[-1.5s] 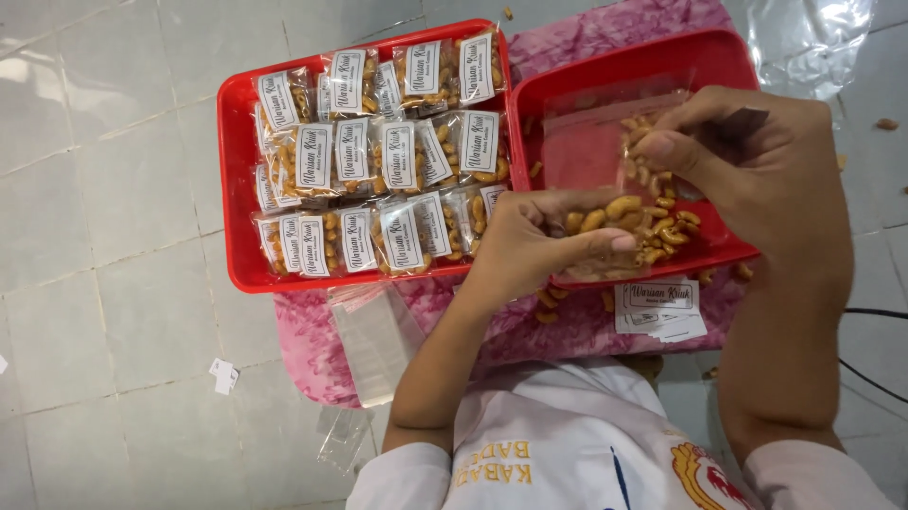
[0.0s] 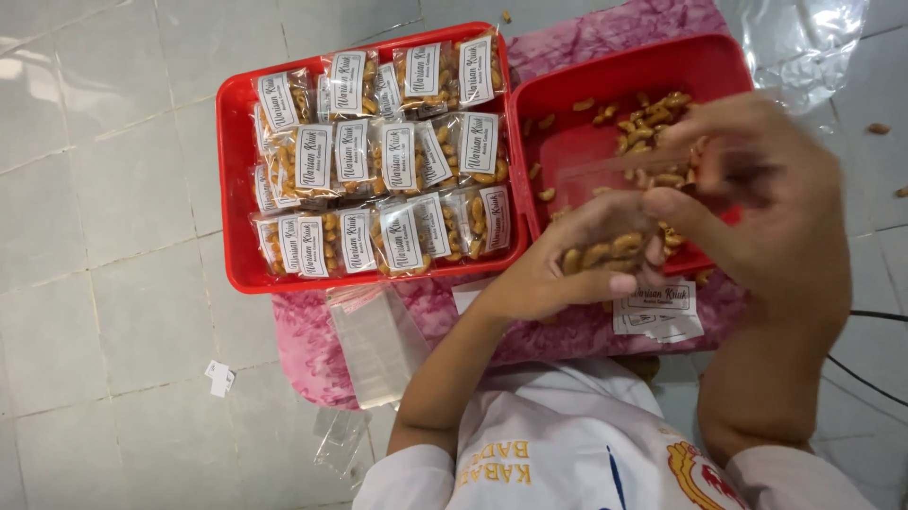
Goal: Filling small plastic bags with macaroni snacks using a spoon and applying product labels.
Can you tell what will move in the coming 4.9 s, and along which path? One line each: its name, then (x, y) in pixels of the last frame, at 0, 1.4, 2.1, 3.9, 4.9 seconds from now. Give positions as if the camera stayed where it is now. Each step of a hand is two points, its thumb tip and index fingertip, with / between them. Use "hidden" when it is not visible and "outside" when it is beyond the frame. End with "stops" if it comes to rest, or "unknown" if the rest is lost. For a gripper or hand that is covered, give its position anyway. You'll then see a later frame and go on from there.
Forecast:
clear plastic bag of macaroni: (613, 229) (622, 255) (610, 275) (595, 255) (550, 218)
metal spoon: hidden (719, 306) (745, 285) (752, 208) hidden
left hand: (627, 282)/(660, 212) (604, 295)/(664, 213) (606, 306)/(669, 224) (604, 289)/(640, 192) (552, 252)/(575, 162)
right hand: (666, 202)/(683, 164) (679, 294)/(656, 269) (685, 309)/(644, 282) (856, 169)/(813, 193) unknown

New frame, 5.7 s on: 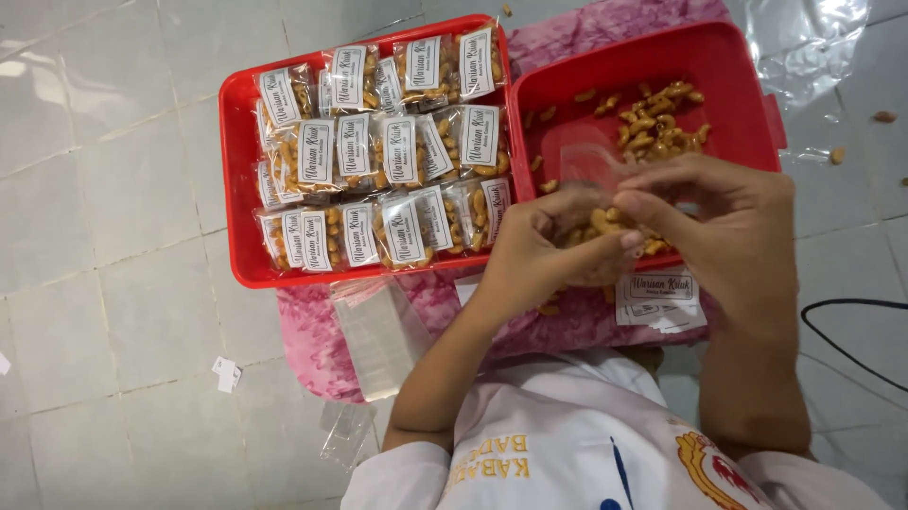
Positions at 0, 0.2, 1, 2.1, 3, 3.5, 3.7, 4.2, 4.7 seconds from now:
clear plastic bag of macaroni: (600, 213) (595, 223) (581, 233) (630, 252) (645, 255) (654, 250) (660, 248) (631, 244) (634, 247)
white Warisan Kriuk paper label: (660, 288) (660, 288) (656, 285) (758, 241) (760, 266) (654, 272) (669, 248) (646, 245) (660, 251)
left hand: (623, 250)/(626, 204) (615, 241)/(621, 216) (565, 213)/(611, 179) (592, 300)/(643, 221) (616, 278)/(625, 195) (626, 257)/(632, 195) (640, 257)/(641, 201) (625, 294)/(579, 212) (565, 261)/(525, 209)
right hand: (625, 206)/(634, 182) (625, 205)/(633, 183) (671, 288)/(700, 288) (788, 239)/(778, 221) (788, 246)/(780, 210) (689, 285)/(672, 226) (699, 264)/(711, 226) (682, 257)/(655, 239) (683, 252)/(689, 229)

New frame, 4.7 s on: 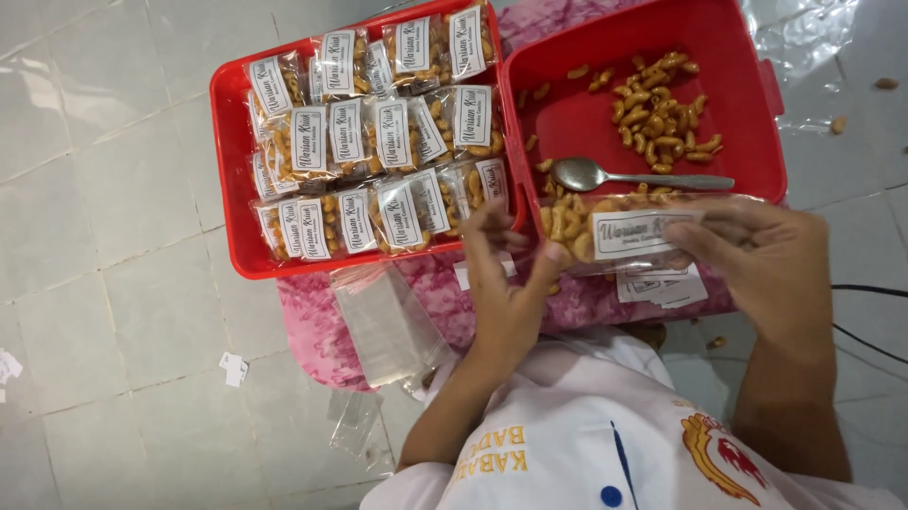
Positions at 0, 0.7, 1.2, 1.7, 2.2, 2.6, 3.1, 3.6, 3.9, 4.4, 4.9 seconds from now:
clear plastic bag of macaroni: (624, 231) (624, 251) (626, 252) (625, 255) (624, 258) (627, 242) (626, 236) (650, 234) (638, 243) (650, 251) (631, 233)
white Warisan Kriuk paper label: (647, 234) (620, 264) (627, 261) (617, 261) (609, 263) (580, 249) (590, 258) (650, 256) hidden hidden hidden
left hand: (554, 248)/(513, 197) (612, 302)/(582, 201) (615, 301)/(578, 201) (619, 306)/(579, 197) (618, 310)/(591, 204) (575, 259)/(572, 204) (593, 302)/(591, 238) (608, 277)/(616, 233) (623, 287)/(627, 262) (617, 279)/(632, 236) (608, 289)/(612, 265)
right hand: (675, 235)/(681, 211) (685, 284)/(694, 251) (690, 280)/(704, 248) (673, 294)/(689, 270) (675, 302)/(684, 270) (750, 284)/(718, 263) (717, 252)/(743, 215) (717, 258)/(695, 238) (684, 285)/(701, 183) (686, 268)/(697, 233) (667, 270)/(682, 254)

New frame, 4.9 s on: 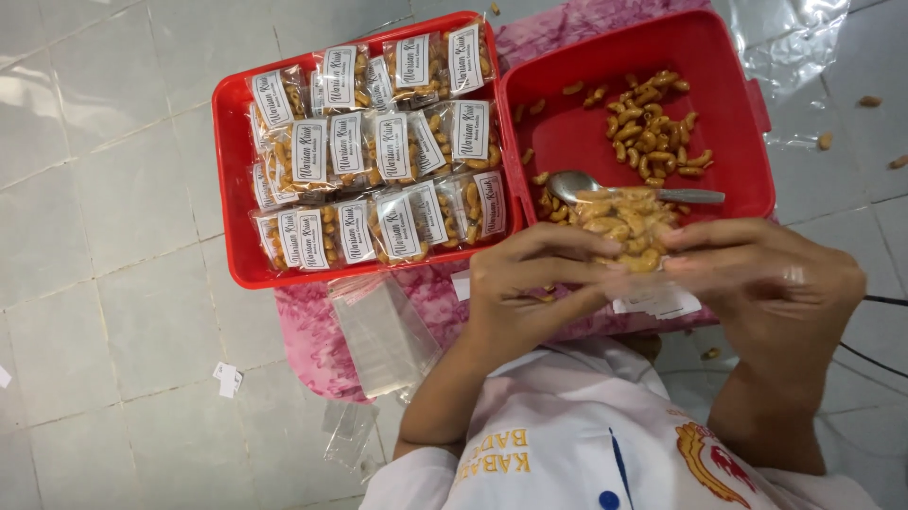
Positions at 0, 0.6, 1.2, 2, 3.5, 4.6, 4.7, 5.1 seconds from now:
clear plastic bag of macaroni: (633, 241) (623, 247) (635, 261) (651, 233) (636, 237) (328, 241) (328, 242) (330, 253)
white Warisan Kriuk paper label: hidden hidden (639, 266) (649, 236) (634, 240) (325, 243) (325, 242) (326, 253)
left hand: (610, 295)/(615, 272) (602, 280)/(567, 236) (624, 295)/(611, 225) (619, 293)/(614, 265) (607, 292)/(600, 250) (339, 269)/(317, 268) (337, 265)/(307, 263) (378, 333)/(360, 314)
right hand: (668, 278)/(682, 262) (648, 281)/(684, 248) (643, 312)/(667, 244) (668, 289)/(683, 230) (668, 285)/(720, 201) (815, 245)/(812, 188) (814, 246)/(811, 188) (783, 260)/(777, 222)

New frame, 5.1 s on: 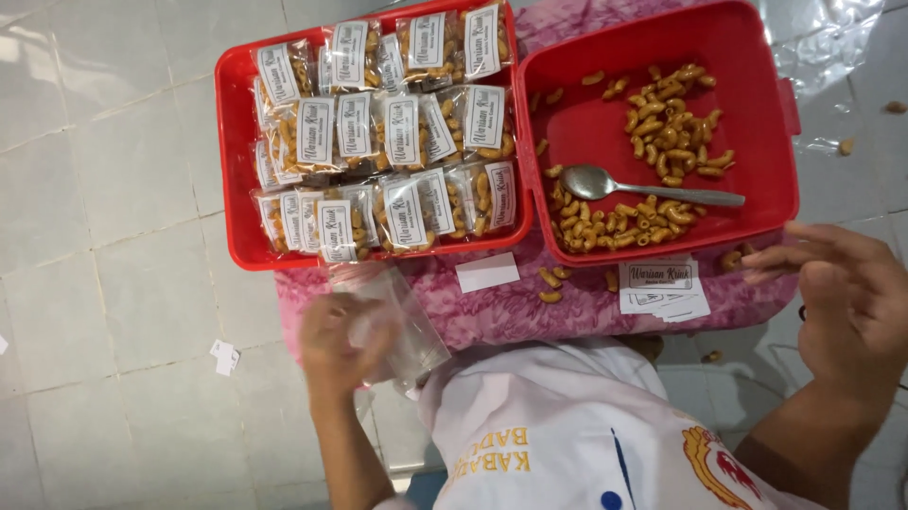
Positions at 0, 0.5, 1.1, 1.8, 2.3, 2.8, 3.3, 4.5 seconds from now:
empty clear plastic bag: (393, 323) (395, 321) (556, 274) (592, 285) (596, 267) (579, 259) (569, 261) (568, 295)
left hand: (385, 322)/(368, 302) (405, 326)/(402, 315) (585, 284)/(550, 254) (603, 278)/(619, 246) (595, 269)/(594, 241) (600, 286)/(611, 275) (599, 291)/(606, 266) (569, 338)/(620, 266)
right hand: (808, 266)/(804, 227) (797, 275)/(788, 254) (584, 275)/(585, 256) (630, 269)/(656, 206) (623, 273)/(654, 248) (645, 283)/(663, 286) (629, 290)/(630, 271) (623, 340)/(591, 311)

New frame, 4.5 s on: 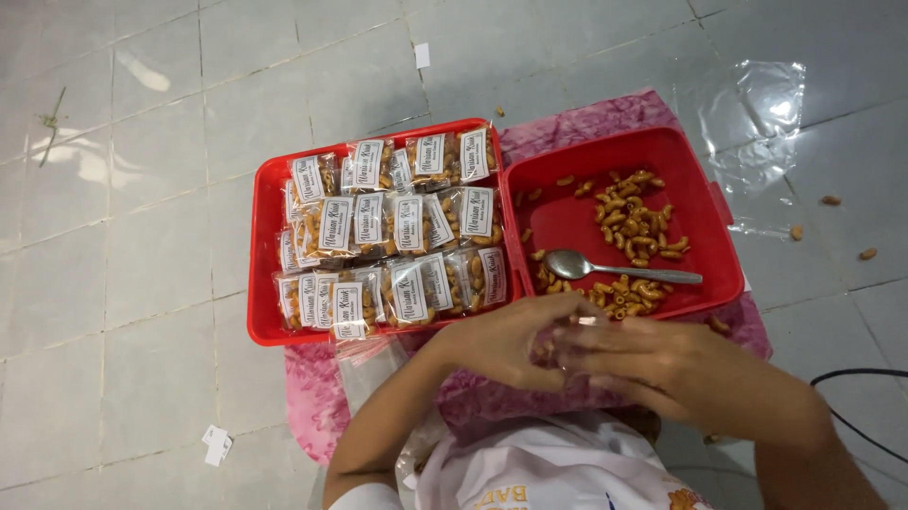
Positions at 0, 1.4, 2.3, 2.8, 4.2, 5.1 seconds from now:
metal spoon: (621, 271) (615, 271) (671, 179) (682, 187) (707, 241) (664, 273)
empty clear plastic bag: (556, 344) (549, 296) (515, 299) (511, 303) (516, 304) (520, 307)
left hand: (560, 387)/(600, 323) (546, 309)/(552, 276) (521, 317)/(521, 291) (515, 322)/(517, 297) (517, 322)/(517, 296) (524, 327)/(525, 299)
right hand: (608, 389)/(578, 364) (680, 278)/(702, 271) (713, 176)/(705, 168) (721, 199)/(711, 189) (789, 258)/(763, 244) (722, 248)/(716, 274)

